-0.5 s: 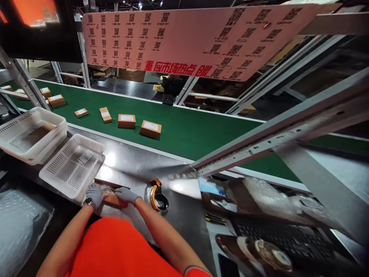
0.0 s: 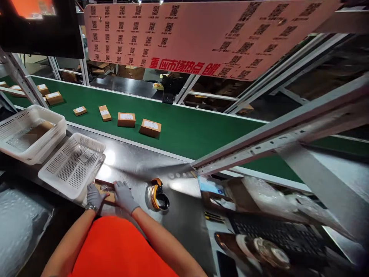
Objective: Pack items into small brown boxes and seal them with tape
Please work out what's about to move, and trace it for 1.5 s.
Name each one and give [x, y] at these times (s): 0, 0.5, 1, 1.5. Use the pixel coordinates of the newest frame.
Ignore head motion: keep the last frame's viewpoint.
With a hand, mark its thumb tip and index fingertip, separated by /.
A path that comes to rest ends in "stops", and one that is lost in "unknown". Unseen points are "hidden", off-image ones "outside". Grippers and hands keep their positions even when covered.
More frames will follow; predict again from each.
left hand: [106, 192]/[95, 183] [99, 189]/[95, 183] [97, 191]/[94, 187] [97, 191]/[94, 187]
right hand: [116, 193]/[112, 182] [114, 211]/[112, 193] [106, 203]/[106, 191] [112, 204]/[107, 189]

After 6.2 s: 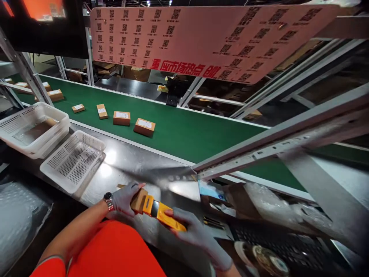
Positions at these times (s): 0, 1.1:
small brown cardboard box: [134, 199] [118, 201]
left hand: [136, 217]/[144, 185] [110, 207]/[111, 184]

